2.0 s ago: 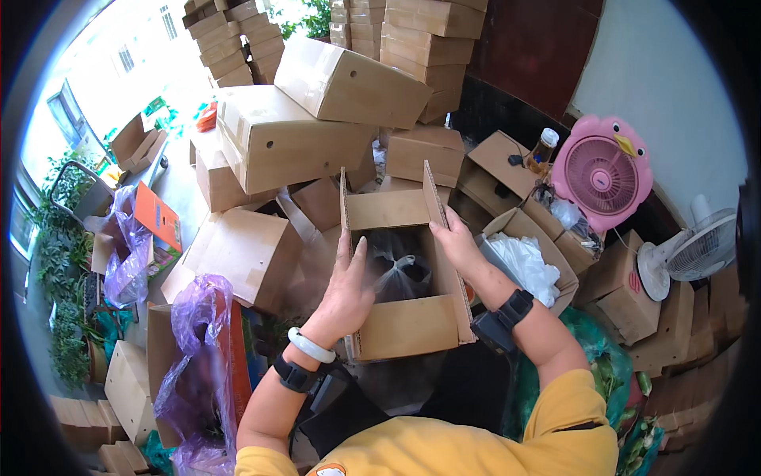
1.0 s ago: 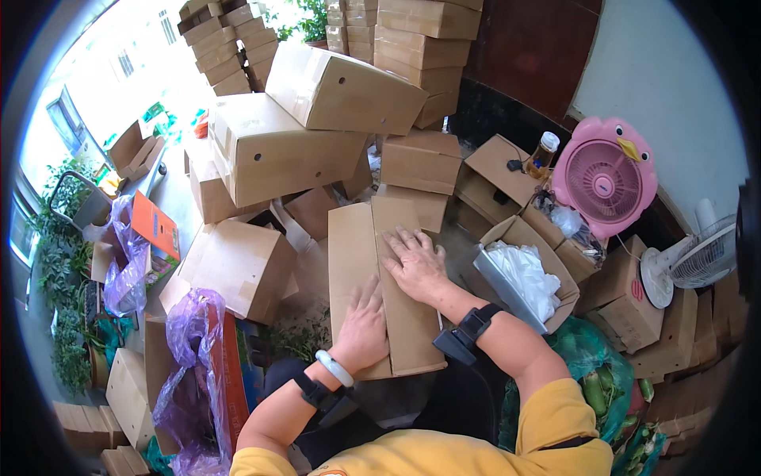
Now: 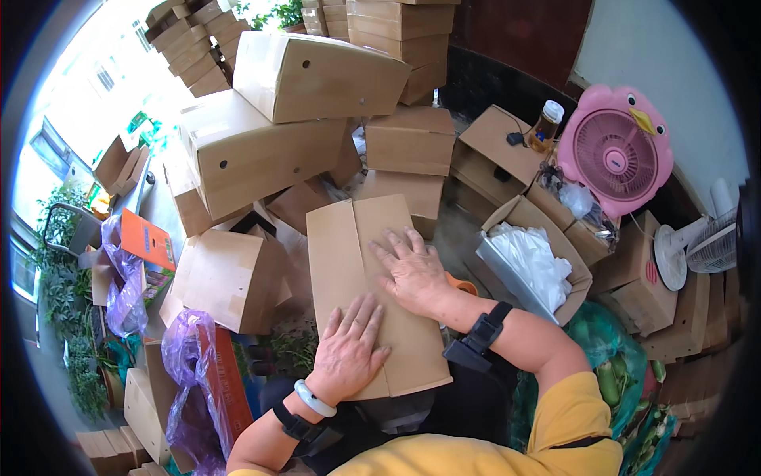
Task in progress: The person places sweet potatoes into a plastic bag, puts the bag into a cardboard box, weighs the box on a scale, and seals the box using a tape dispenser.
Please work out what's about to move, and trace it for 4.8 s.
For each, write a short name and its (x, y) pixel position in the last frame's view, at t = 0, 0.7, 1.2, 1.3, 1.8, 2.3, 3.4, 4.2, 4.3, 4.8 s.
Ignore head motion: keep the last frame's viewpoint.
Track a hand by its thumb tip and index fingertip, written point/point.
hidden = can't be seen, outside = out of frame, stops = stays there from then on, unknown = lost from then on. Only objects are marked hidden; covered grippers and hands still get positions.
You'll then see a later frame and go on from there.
blue and orange tape dispenser: (461, 286) hidden hidden hidden (450, 296) (466, 272) (350, 226) (342, 233) (342, 230) (348, 233)
left hand: (386, 348)/(378, 307) (378, 350)/(371, 305) (380, 322)/(361, 270) (379, 322)/(362, 270) (376, 325)/(355, 275) (381, 323)/(365, 273) (273, 242)/(306, 237) (283, 253)/(303, 252) (287, 249)/(304, 251) (293, 258)/(295, 261)
right hand: (377, 277)/(376, 242) (348, 245)/(339, 209) (354, 242)/(346, 207) (369, 221)/(362, 197) (451, 314)/(456, 307) (473, 275)/(475, 278) (342, 220)/(360, 218) (326, 229)/(350, 220) (325, 225)/(349, 219) (326, 228)/(354, 224)

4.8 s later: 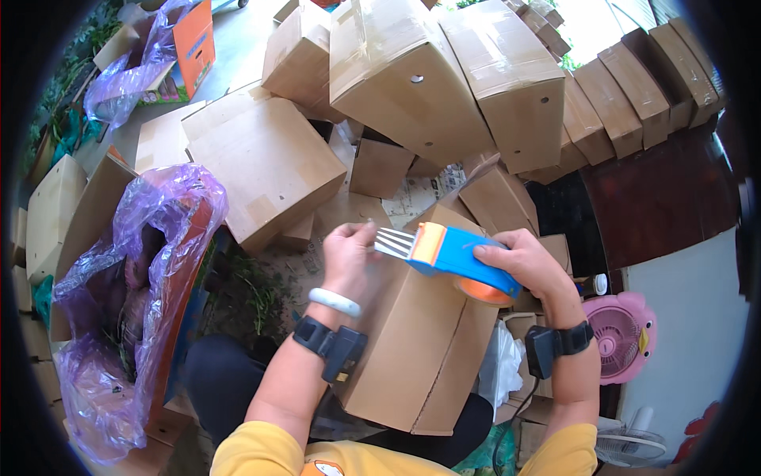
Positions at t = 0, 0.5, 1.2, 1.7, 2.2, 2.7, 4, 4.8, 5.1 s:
brown cardboard box: (419, 336) (420, 328) (428, 328) (429, 326) (422, 321) (416, 316) (426, 309) stops
blue and orange tape dispenser: (464, 261) (468, 264) (460, 259) (456, 263) (544, 343) (478, 328) (520, 389) (452, 381) (448, 370)
left hand: (373, 222)/(370, 226) (398, 254)/(389, 258) (369, 266)/(360, 277) (425, 365)/(440, 318) unknown
right hand: (476, 253)/(478, 261) (473, 251)/(492, 265) (460, 245)/(479, 254) (451, 256)/(466, 256) (554, 348)/(553, 351) (485, 328)/(485, 331) (538, 398)/(534, 390) (466, 387)/(469, 376) (452, 373)/(462, 364)

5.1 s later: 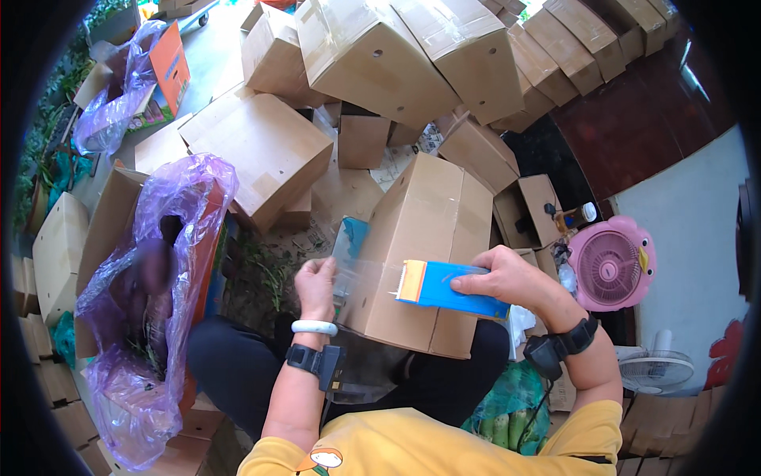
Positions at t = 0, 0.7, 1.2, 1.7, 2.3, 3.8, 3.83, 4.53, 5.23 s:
brown cardboard box: (424, 250) (426, 252) (437, 255) (422, 257) (425, 258) (380, 260) (380, 263) (387, 280) (405, 267)
blue and orange tape dispenser: (452, 288) (446, 291) (445, 290) (507, 311) (475, 330) (461, 168) (455, 168) (486, 231) (514, 291)
left hand: (335, 258)/(336, 262) (360, 278)/(366, 261) (416, 360)/(427, 328) (398, 354)/(417, 328) (388, 354)/(404, 329) (333, 323)/(342, 323) (335, 321)/(344, 322) (316, 292)/(324, 296) (319, 238)/(323, 247)
right hand: (455, 285)/(465, 284) (447, 286)/(464, 286) (442, 285)/(457, 286) (521, 313)/(524, 308) (480, 328)/(482, 326) (462, 176)/(468, 173) (457, 174)/(463, 171) (485, 247)/(492, 249) (515, 293)/(522, 294)

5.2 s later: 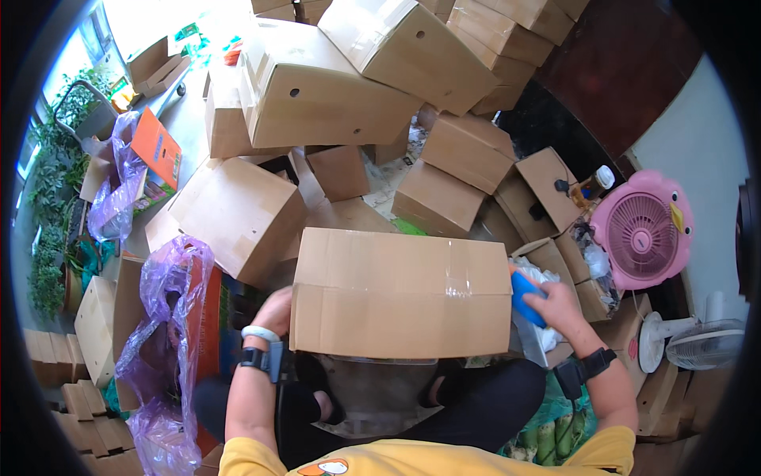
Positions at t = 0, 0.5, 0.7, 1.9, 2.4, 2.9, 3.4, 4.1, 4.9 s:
brown cardboard box: (401, 294) (405, 286) (405, 286) (405, 286) (405, 286) (411, 291) (382, 297) (384, 309) (439, 298)
blue and orange tape dispenser: (526, 296) (502, 294) (464, 312) (383, 271) (374, 277) (375, 276) (376, 273) (377, 274) (535, 298)
left hand: (305, 285)/(314, 291) (321, 285)/(372, 273) (341, 315)/(397, 298) (245, 270)/(248, 275) (250, 273)/(253, 276) (331, 289)/(332, 293) (295, 284)/(317, 267) (319, 313)/(300, 259) unknown
right hand: (526, 299)/(537, 296) (537, 303)/(526, 294) (496, 321)/(493, 308) (384, 268)/(412, 260) (364, 269)/(404, 263) (360, 270)/(403, 257) (366, 263)/(402, 263) (360, 269)/(395, 262) (545, 296)/(554, 294)

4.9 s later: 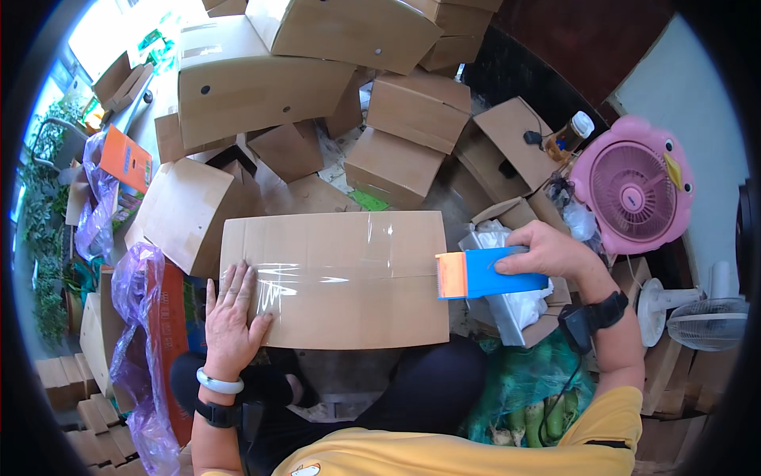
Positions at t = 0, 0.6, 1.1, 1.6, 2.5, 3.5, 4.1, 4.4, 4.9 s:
brown cardboard box: (311, 299) (424, 267) (440, 265) (438, 269) (429, 274) (396, 274) (383, 275) stops
blue and orange tape dispenser: (490, 273) (472, 274) (536, 287) (490, 289) (457, 289) (562, 291) (548, 287) (522, 290) (466, 293)
right hand: (500, 272)/(517, 267) (481, 268)/(488, 267) (549, 289)/(549, 285) (497, 282)/(503, 281) (466, 281)/(466, 280) (579, 295)/(571, 288) (559, 288)/(565, 285) (525, 288)/(536, 284) (475, 285)/(475, 285)

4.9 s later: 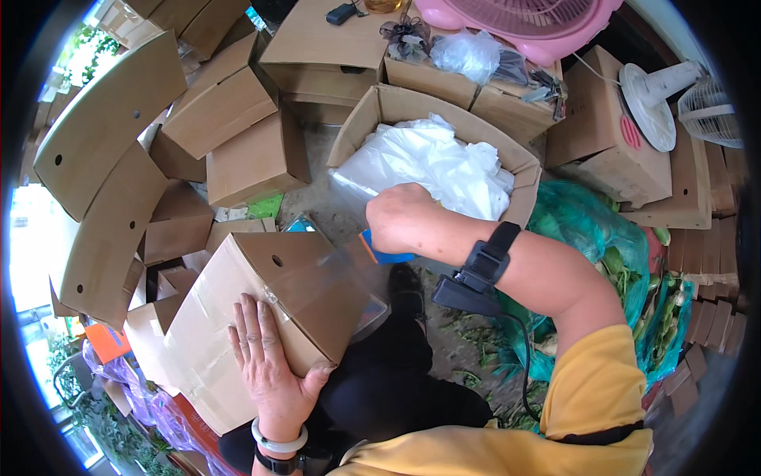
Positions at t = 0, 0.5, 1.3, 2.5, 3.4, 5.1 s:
brown cardboard box: (262, 324) (250, 326) (301, 328) (260, 319) (261, 336) (255, 338)
blue and orange tape dispenser: (383, 249) (416, 234) (484, 198) (439, 238) (417, 273) hidden
left hand: (336, 360)/(258, 302) (337, 351)/(262, 298) (412, 196)/(429, 180) (307, 390)/(324, 354) (305, 419)/(314, 400) (325, 415)/(293, 355)
right hand: (384, 234)/(391, 228) (410, 222)/(424, 205) (487, 198)/(507, 184) (432, 235)/(455, 218) (419, 275)/(440, 261) (338, 265)/(341, 258)

